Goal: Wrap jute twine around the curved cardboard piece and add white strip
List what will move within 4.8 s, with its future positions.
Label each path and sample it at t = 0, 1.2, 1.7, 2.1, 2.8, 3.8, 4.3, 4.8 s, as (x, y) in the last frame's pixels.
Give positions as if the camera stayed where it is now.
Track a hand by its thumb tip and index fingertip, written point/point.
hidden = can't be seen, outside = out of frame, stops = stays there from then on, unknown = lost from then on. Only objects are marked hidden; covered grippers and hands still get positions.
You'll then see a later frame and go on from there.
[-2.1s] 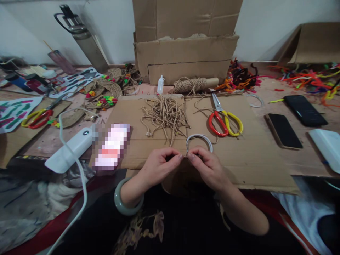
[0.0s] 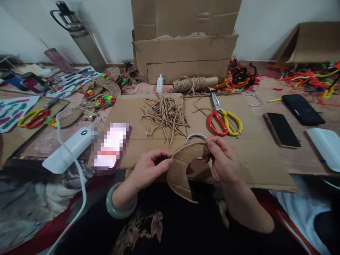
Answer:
curved cardboard piece edged with jute twine: (183, 159) (177, 139) (165, 125) (171, 121) (175, 119) (196, 128) (198, 131) (198, 134)
left hand: (172, 160)/(172, 160) (174, 157)/(174, 157) (166, 147)/(167, 148) (172, 158)/(174, 153) (177, 154)/(174, 154) (176, 157)/(173, 159) (172, 152)/(171, 155) (171, 151)/(170, 156)
right hand: (207, 141)/(204, 145) (228, 136)/(217, 125) (183, 161)/(183, 165) (186, 155)/(187, 159) (184, 154)/(184, 158) (186, 151)/(189, 156) (183, 153)/(188, 160) (182, 153)/(190, 162)

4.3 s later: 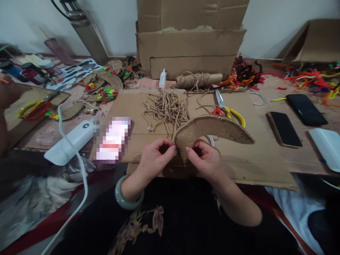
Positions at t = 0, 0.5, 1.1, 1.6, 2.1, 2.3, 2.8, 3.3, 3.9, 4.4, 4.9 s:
curved cardboard piece edged with jute twine: (202, 127) (202, 130) (202, 126) (202, 123) (201, 123) (202, 123) (201, 122) (203, 122) (204, 123) (203, 124) (193, 139)
left hand: (175, 147)/(174, 150) (174, 146)/(173, 151) (174, 146)/(172, 150) (186, 158)/(183, 163) (183, 153)/(182, 162) (182, 152)/(183, 162) (186, 159)/(185, 163) (186, 159)/(186, 162) (186, 153)/(185, 157) (178, 147)/(177, 151) (180, 155)/(180, 159)
right hand: (186, 148)/(191, 155) (185, 149)/(192, 157) (186, 148)/(192, 154) (188, 142)/(193, 148) (188, 141)/(192, 147) (189, 140)/(194, 147) (190, 140)/(194, 146) (191, 139)/(195, 146) (191, 140)/(194, 146) (194, 144)/(187, 150) (198, 132)/(188, 122)

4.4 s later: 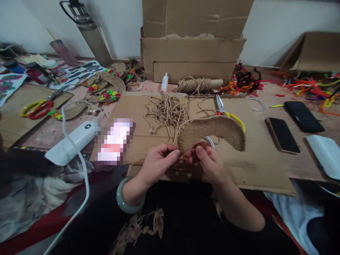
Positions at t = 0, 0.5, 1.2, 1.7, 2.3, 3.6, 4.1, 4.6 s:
curved cardboard piece edged with jute twine: (205, 128) (195, 143) (186, 146) (185, 147) (188, 145) (188, 151) (185, 154) (185, 153)
left hand: (180, 151)/(179, 154) (182, 158)/(182, 162) (178, 158)/(178, 162) (179, 157)/(179, 163) (179, 157)/(179, 162) (179, 154)/(180, 154) (179, 152)/(179, 155) (175, 151)/(177, 154)
right hand: (196, 148)/(189, 153) (201, 136)/(192, 126) (191, 136)/(189, 137) (190, 136)/(189, 137) (191, 136)/(191, 135) (192, 143)/(193, 147) (185, 148)/(181, 143) (193, 140)/(191, 143)

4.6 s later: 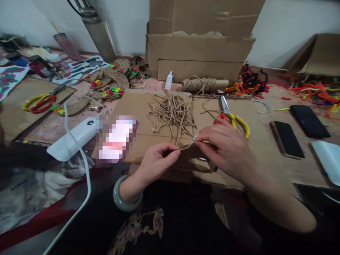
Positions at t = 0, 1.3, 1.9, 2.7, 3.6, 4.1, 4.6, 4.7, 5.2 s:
curved cardboard piece edged with jute twine: (189, 154) (190, 160) (188, 163) (188, 162) (188, 159) (187, 168) (189, 159) stops
left hand: (179, 152)/(180, 155) (183, 158)/(184, 156) (179, 154)/(183, 158) (182, 155)/(183, 158) (179, 153)/(180, 156) (185, 156)/(187, 160) (182, 153)/(184, 157) (182, 152)/(184, 156) (181, 150)/(183, 155)
right hand: (198, 141)/(196, 144) (195, 149)/(190, 154) (194, 151)/(190, 156) (194, 151)/(187, 149) (199, 148)/(197, 150) (196, 155)/(192, 159) (205, 150)/(202, 146) (204, 151)/(203, 148) (208, 147)/(207, 150)

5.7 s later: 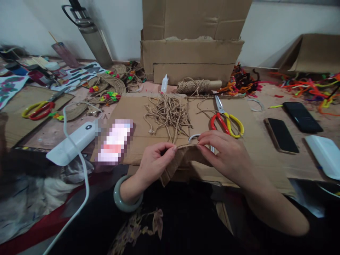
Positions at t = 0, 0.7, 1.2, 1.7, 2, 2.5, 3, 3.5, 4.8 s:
left hand: (175, 148)/(178, 152) (174, 149)/(179, 153) (183, 154)/(186, 156) (175, 147)/(176, 152) (177, 147)/(178, 151) (177, 148)/(178, 153) (177, 150)/(178, 153) (179, 150)/(183, 155) (178, 151)/(180, 156)
right hand: (200, 145)/(199, 148) (198, 146)/(193, 149) (194, 152)/(189, 156) (203, 148)/(199, 145) (198, 152)/(197, 151) (199, 149)/(200, 150) (196, 145)/(192, 143) (193, 150)/(191, 153) (199, 150)/(197, 151)

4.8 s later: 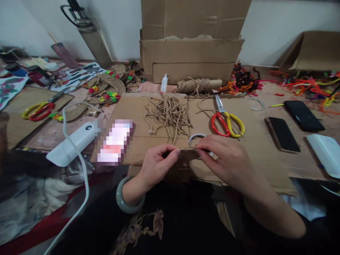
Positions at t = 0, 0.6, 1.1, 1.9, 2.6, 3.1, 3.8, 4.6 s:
curved cardboard piece edged with jute twine: (186, 159) (186, 159) (186, 166) (187, 160) (186, 159) (181, 164) (183, 168) (183, 172)
left hand: (179, 151)/(180, 156) (179, 152)/(181, 156) (188, 153)/(190, 159) (183, 151)/(185, 156) (181, 151)/(182, 157) (180, 148)/(183, 157) (183, 150)/(184, 158) (186, 153)/(187, 159)
right hand: (199, 150)/(197, 151) (200, 149)/(195, 150) (195, 153)/(190, 154) (203, 151)/(201, 151) (203, 144)/(201, 147) (198, 148)/(198, 153) (197, 148)/(192, 154) (198, 151)/(191, 151)

